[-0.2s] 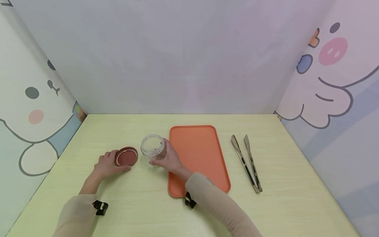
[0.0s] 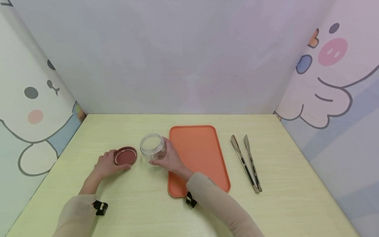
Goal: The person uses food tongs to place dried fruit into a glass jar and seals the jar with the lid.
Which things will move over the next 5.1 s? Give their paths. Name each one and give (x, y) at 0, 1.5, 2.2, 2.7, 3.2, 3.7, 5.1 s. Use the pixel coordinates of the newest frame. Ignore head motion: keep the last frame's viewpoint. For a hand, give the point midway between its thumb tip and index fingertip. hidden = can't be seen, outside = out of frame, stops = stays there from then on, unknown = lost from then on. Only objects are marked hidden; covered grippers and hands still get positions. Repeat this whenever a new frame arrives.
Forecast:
clear glass jar: (153, 149) (166, 150) (173, 155) (176, 156) (177, 157) (178, 157) (180, 157)
round red-brown jar lid: (126, 156) (122, 147) (139, 151) (153, 156) (160, 156) (162, 157) (168, 156)
left hand: (120, 161) (118, 145) (138, 150) (153, 153) (161, 153) (163, 154) (167, 156)
right hand: (153, 150) (166, 152) (172, 157) (176, 158) (177, 160) stops

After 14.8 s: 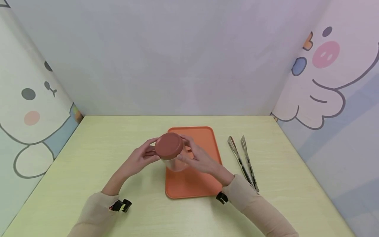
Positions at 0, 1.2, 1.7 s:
clear glass jar: (175, 159) (158, 158) (153, 159)
round red-brown jar lid: (169, 145) (157, 146) (150, 146)
left hand: (159, 150) (146, 149) (140, 148)
right hand: (177, 147) (163, 149) (157, 148)

